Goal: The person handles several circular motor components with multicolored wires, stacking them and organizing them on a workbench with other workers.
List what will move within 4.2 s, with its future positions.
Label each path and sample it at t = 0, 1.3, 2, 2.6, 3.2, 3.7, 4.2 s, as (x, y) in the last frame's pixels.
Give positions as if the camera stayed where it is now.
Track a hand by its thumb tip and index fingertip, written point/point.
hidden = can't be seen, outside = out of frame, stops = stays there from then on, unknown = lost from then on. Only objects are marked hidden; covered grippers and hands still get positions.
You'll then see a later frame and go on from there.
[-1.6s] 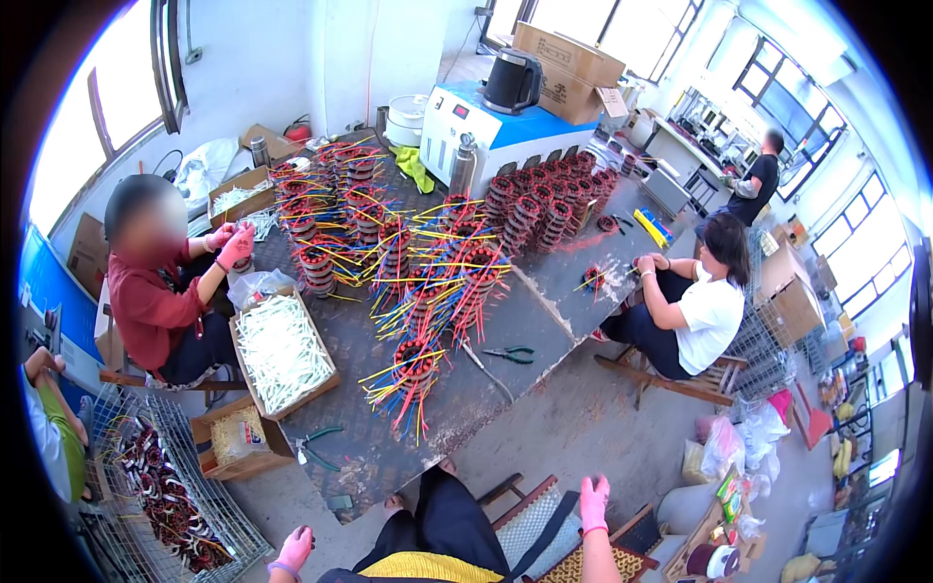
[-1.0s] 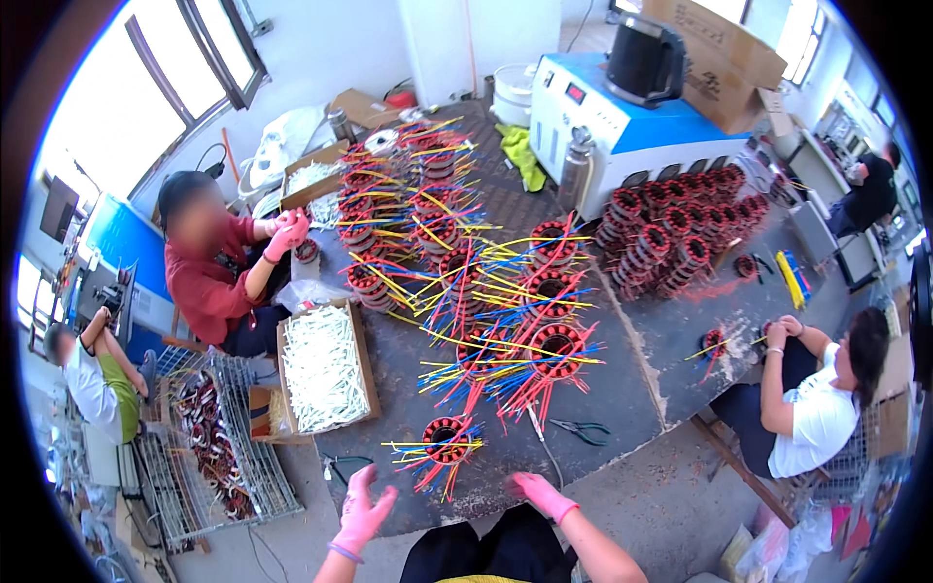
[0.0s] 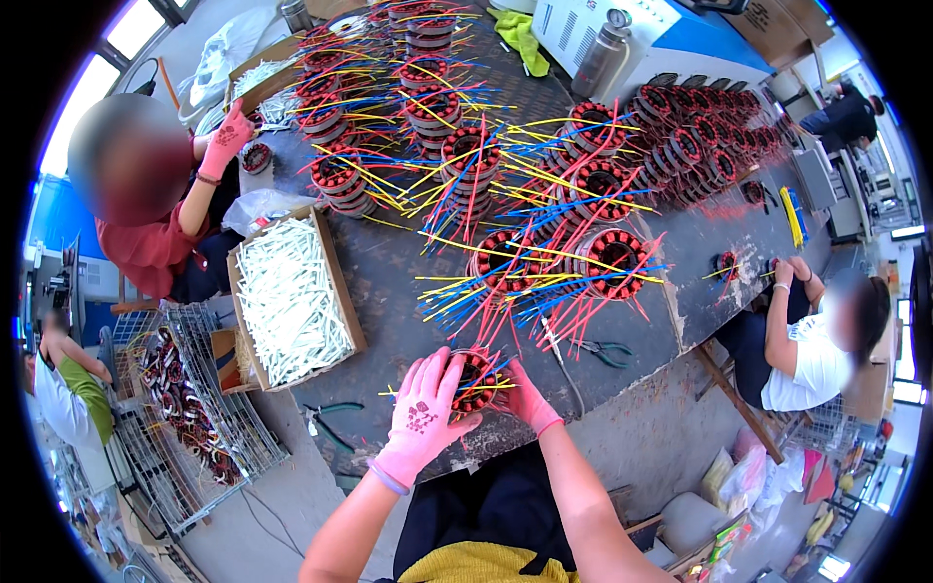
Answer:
stack of red wired stators: (472, 382) (441, 395) (442, 397) (452, 410) (435, 419) (439, 419) (451, 432)
left hand: (476, 418)/(459, 356) (450, 429)/(446, 366) (457, 428)/(447, 365) (447, 437)/(475, 386) (436, 450)/(399, 424) (420, 441)/(419, 419) (388, 410)/(406, 408)
right hand: (513, 357)/(488, 368) (478, 351)/(462, 357) (466, 340)/(449, 361) (484, 370)/(468, 376) (452, 371)/(440, 368) (448, 370)/(438, 374) (477, 386)/(460, 387)

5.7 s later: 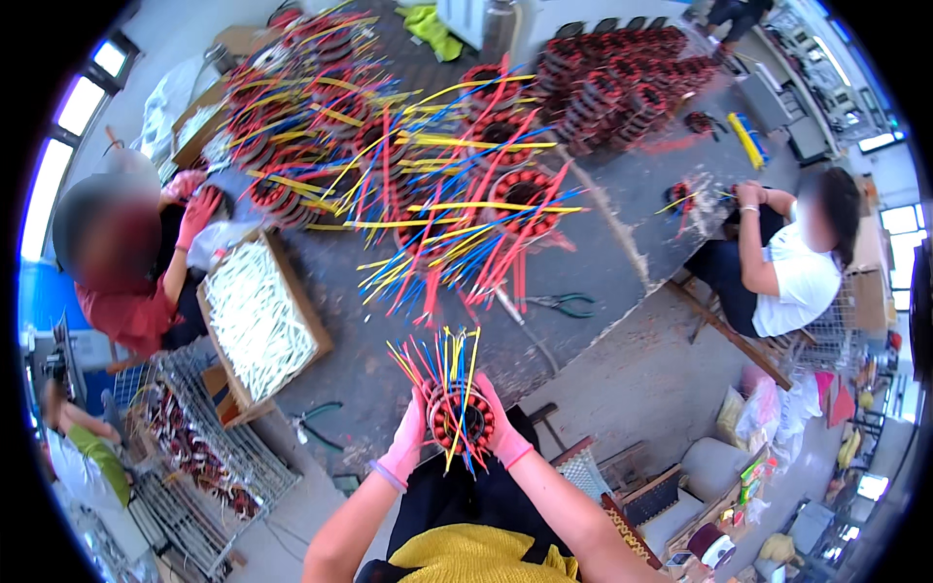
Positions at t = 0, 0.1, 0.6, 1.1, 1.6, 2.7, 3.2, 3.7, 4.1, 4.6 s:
stack of red wired stators: (459, 417) (509, 413) (670, 261) (657, 220) (715, 130) (453, 60) (464, 70) (471, 35) (467, 36) (471, 29)
left hand: (419, 382)/(444, 377) (454, 376)/(472, 371) (595, 264)/(601, 270) (584, 237)/(591, 245) (638, 150)/(639, 160) (418, 69)/(435, 78) (429, 72)/(438, 90) (453, 54)/(438, 80) (442, 54)/(439, 65) (451, 49)/(446, 53)
right hand: (484, 372)/(452, 381) (518, 368)/(486, 381) (649, 256)/(628, 259) (634, 227)/(609, 232) (682, 139)/(675, 145) (462, 72)/(437, 83) (481, 91)/(458, 103) (462, 75)/(467, 83) (454, 82)/(471, 82) (464, 77)/(481, 67)

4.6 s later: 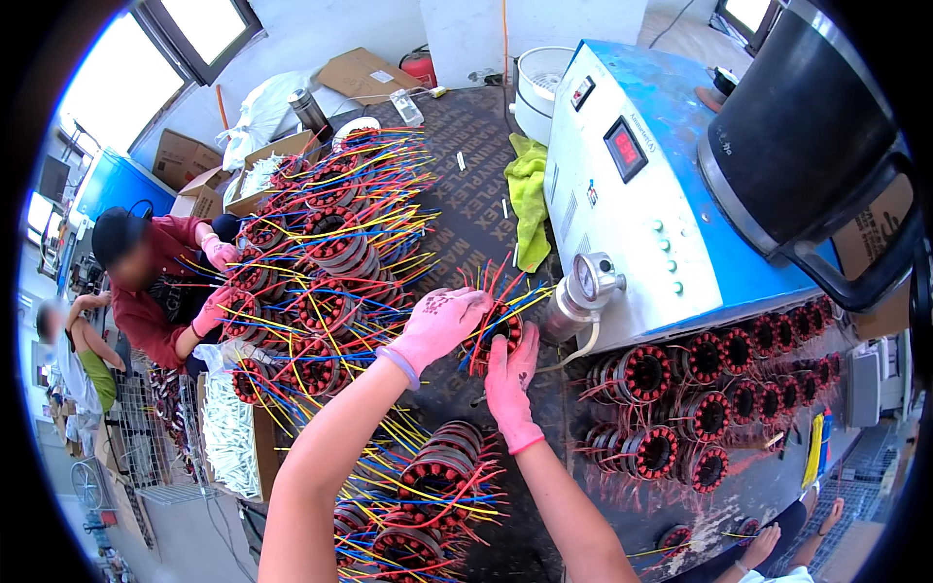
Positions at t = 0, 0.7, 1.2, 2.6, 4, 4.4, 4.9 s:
stack of red wired stators: (493, 332) (491, 306) (489, 291) (450, 232) (450, 232) (450, 232) (465, 221)
left hand: (486, 306)/(488, 294) (495, 316)/(490, 297) (478, 336)/(489, 316) (241, 526)/(225, 499) (286, 534)/(277, 512) (282, 520)/(272, 497) (268, 494)/(258, 472)
right hand: (495, 342)/(532, 325) (526, 353)/(502, 348) (511, 320)/(485, 307) (579, 463)/(549, 456) (549, 468)/(534, 463) (529, 350)/(517, 341) (499, 231)/(483, 238)

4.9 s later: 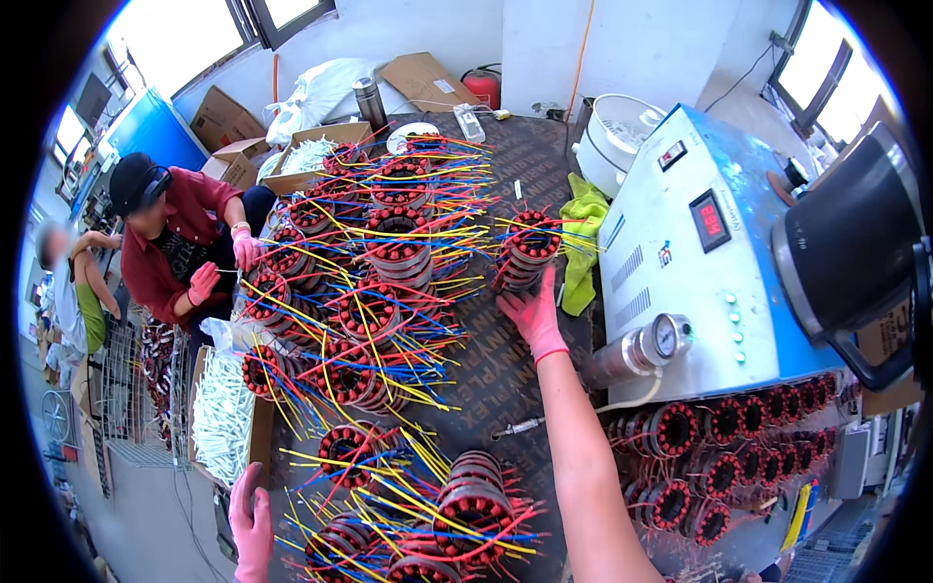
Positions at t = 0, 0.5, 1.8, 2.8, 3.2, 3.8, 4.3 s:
stack of red wired stators: (526, 252) (523, 222) (515, 231) stops
tall stack of red wired stators: (475, 500) (475, 500) (476, 503) (462, 541) (466, 528) (480, 524) (469, 557)
tall stack of red wired stators: (423, 572) (423, 572) (423, 572) (427, 563) (431, 564) (443, 571) outside
left hand: (261, 494)/(252, 469) (264, 474)/(261, 451) (182, 561)/(191, 543) outside/(426, 575) outside/(434, 582) outside outside
right hand: (552, 268)/(527, 271) (550, 240)/(523, 236) (478, 431)/(464, 451) (469, 457)/(437, 459) (463, 449)/(440, 464) (472, 451)/(445, 470) (485, 494)/(451, 488)

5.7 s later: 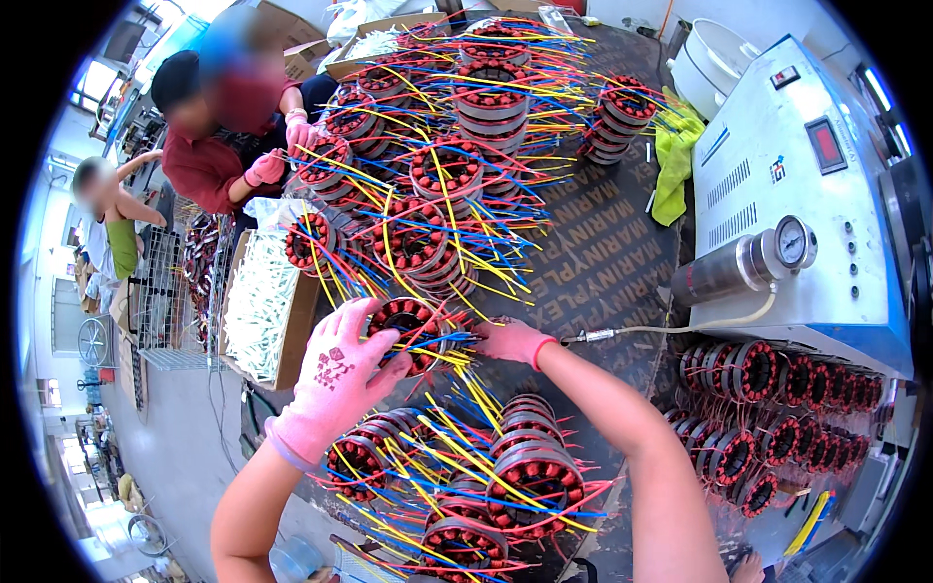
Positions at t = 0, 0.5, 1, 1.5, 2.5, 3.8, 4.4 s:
stack of red wired stators: (408, 334) (453, 315) (537, 279) (612, 267) (587, 295) (600, 202) (623, 152)
left hand: (403, 364)/(391, 336) (452, 345)/(432, 327) (547, 301)/(517, 290) (614, 279)/(613, 256) (573, 271)/(562, 274) (588, 246)/(616, 215) (607, 171)/(639, 143)
right hand: (474, 350)/(475, 339) (504, 322)/(506, 319) (567, 296)/(566, 284) (607, 304)/(607, 304) (613, 260)/(579, 281) (630, 236)/(586, 207) (647, 185)/(611, 165)

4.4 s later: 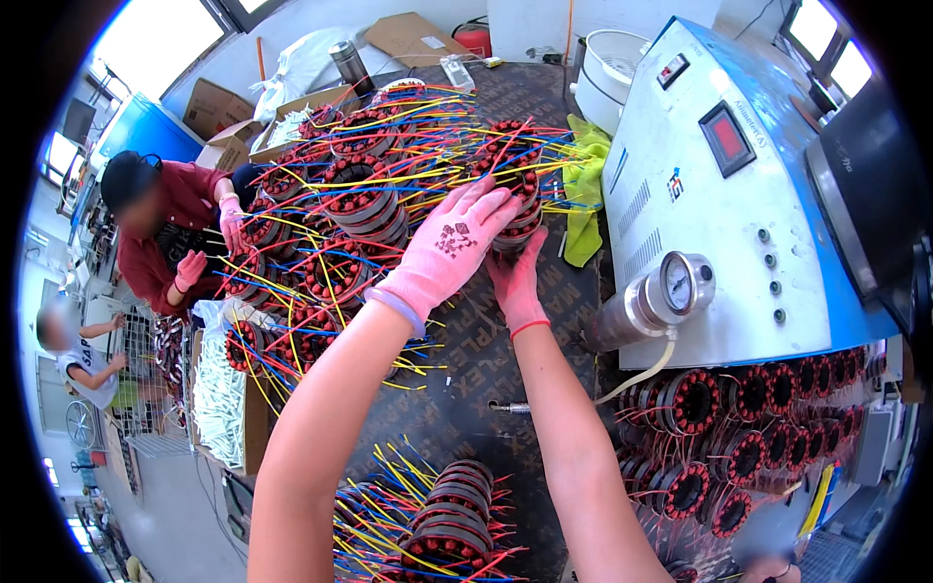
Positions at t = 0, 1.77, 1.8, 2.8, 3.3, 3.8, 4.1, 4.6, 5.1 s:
left hand: (490, 235)/(516, 199) (493, 213)/(534, 157) (492, 213)/(533, 157) (496, 212)/(532, 165) (493, 212)/(524, 157) (488, 219)/(530, 174) (462, 256)/(484, 189) (291, 565)/(256, 517) outside
right hand: (548, 231)/(515, 216) (480, 224)/(537, 200) (480, 225)/(535, 200) (470, 249)/(532, 223) (469, 242)/(530, 222) (496, 249)/(528, 232) (499, 230)/(499, 229) (449, 364)/(447, 346) (476, 429)/(477, 419)

